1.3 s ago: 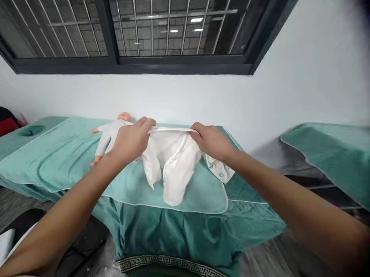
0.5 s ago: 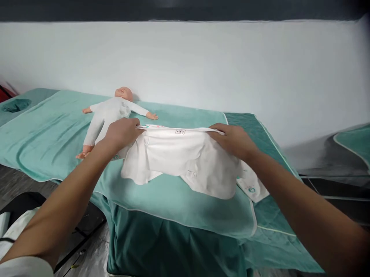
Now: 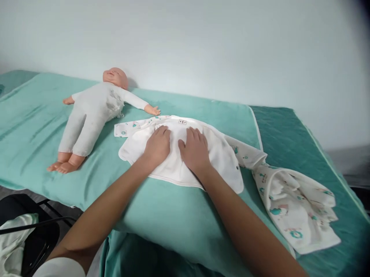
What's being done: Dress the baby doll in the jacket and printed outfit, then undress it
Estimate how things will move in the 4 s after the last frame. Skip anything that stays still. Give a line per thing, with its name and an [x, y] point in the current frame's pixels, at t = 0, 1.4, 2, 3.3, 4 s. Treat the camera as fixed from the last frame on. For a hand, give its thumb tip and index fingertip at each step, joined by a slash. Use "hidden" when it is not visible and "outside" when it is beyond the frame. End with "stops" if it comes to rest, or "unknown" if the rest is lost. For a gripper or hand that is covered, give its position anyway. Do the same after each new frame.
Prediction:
left hand: [169, 139]/[172, 134] [167, 122]/[161, 110] [169, 128]/[160, 119] [160, 194]/[160, 175] [150, 223]/[153, 203]
right hand: [182, 141]/[186, 131] [186, 128]/[191, 117] [181, 131]/[189, 121] [193, 205]/[196, 183] [197, 230]/[198, 209]

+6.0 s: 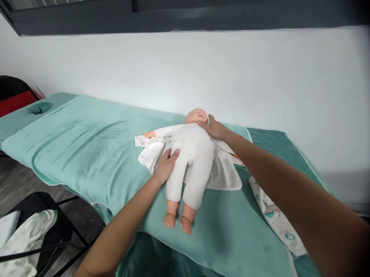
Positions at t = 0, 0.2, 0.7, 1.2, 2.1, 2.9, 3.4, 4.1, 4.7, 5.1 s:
white printed baby jacket: [220, 171] [220, 171] [167, 162] [167, 162] [167, 161] [171, 160] [175, 160] [188, 149] [177, 150] [176, 148]
baby doll: [193, 150] [191, 151] [190, 157] [198, 160] [195, 161] [198, 153] stops
right hand: [198, 122]/[207, 118] [186, 121]/[191, 119] [162, 135]/[166, 130] [163, 138]/[169, 136] [172, 136]/[172, 135] [216, 141]/[219, 135] [211, 143]/[210, 134] stops

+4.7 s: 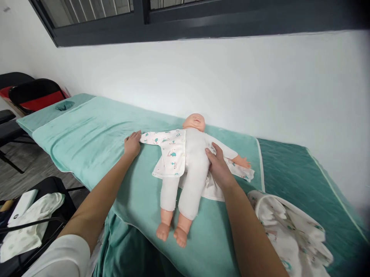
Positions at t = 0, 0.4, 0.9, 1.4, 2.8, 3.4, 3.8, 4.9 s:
white printed baby jacket: [172, 152] [171, 150] [173, 152] [171, 150] [214, 181] [218, 168] [216, 162] [209, 145]
baby doll: [192, 158] [189, 157] [191, 157] [190, 155] [189, 143] [185, 140] [182, 140] [181, 157]
left hand: [138, 139]/[142, 132] [138, 147]/[143, 137] [155, 174]/[160, 173] [144, 143]/[147, 133] [227, 157]/[230, 152] [222, 143]/[229, 142] [216, 148]/[217, 147] [207, 143]/[207, 134]
right hand: [207, 149]/[212, 142] [204, 149]/[210, 143] [206, 148]/[211, 143] [203, 149]/[211, 143] [226, 157]/[223, 161] [245, 151]/[240, 150] unknown

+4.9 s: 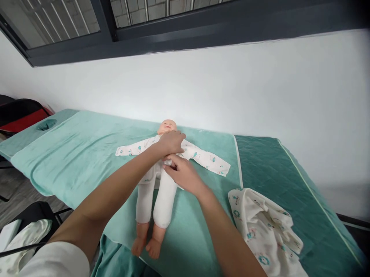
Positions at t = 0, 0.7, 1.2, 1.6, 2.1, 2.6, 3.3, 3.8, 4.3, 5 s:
white printed baby jacket: [185, 152] [171, 155] [167, 160] [163, 160] [164, 157] [165, 158] [165, 162] [167, 162] [171, 157] [172, 156]
baby doll: [162, 169] [162, 169] [162, 169] [162, 169] [162, 169] [162, 169] [162, 169] [160, 167] [161, 162] [152, 166]
left hand: [183, 150]/[184, 141] [172, 132]/[175, 132] [161, 135]/[165, 133] [139, 184]/[142, 176] [143, 186]/[146, 182] [141, 184]/[140, 182] [131, 181]/[134, 174] [143, 154]/[150, 154] [143, 140]/[151, 140] [123, 139]/[124, 137]
right hand: [165, 166]/[163, 163] [171, 172]/[175, 179] [168, 179]/[174, 188] unknown

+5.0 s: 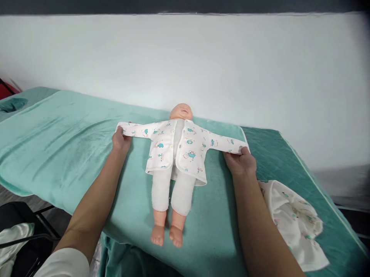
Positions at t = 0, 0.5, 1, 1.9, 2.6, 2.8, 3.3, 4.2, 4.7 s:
white printed baby jacket: [184, 146] [183, 149] [176, 155] [184, 158] [187, 201] stops
white printed baby pants: [295, 221] [295, 221] [295, 221] [295, 221] [279, 209] outside outside hidden outside
left hand: [123, 126]/[124, 123] [124, 136]/[120, 132] [151, 174]/[156, 165] [150, 170]/[148, 165] [148, 177]/[149, 169] [209, 244]/[200, 202] [176, 202]/[171, 185] unknown
right hand: [245, 146]/[238, 139] [236, 150]/[249, 145] [187, 179]/[186, 172] [204, 202]/[204, 194] [270, 224]/[274, 220] unknown

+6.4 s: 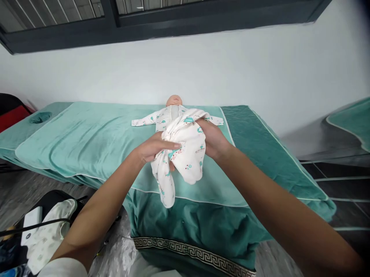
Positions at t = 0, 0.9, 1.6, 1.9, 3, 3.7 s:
white printed baby pants: [182, 150] [178, 180] [178, 166] [177, 153] [172, 147] [171, 152]
left hand: [180, 147]/[183, 140] [182, 162]/[182, 162] [185, 166]/[189, 157] [181, 142]/[180, 139] [170, 135]/[169, 135] [166, 134]/[165, 136]

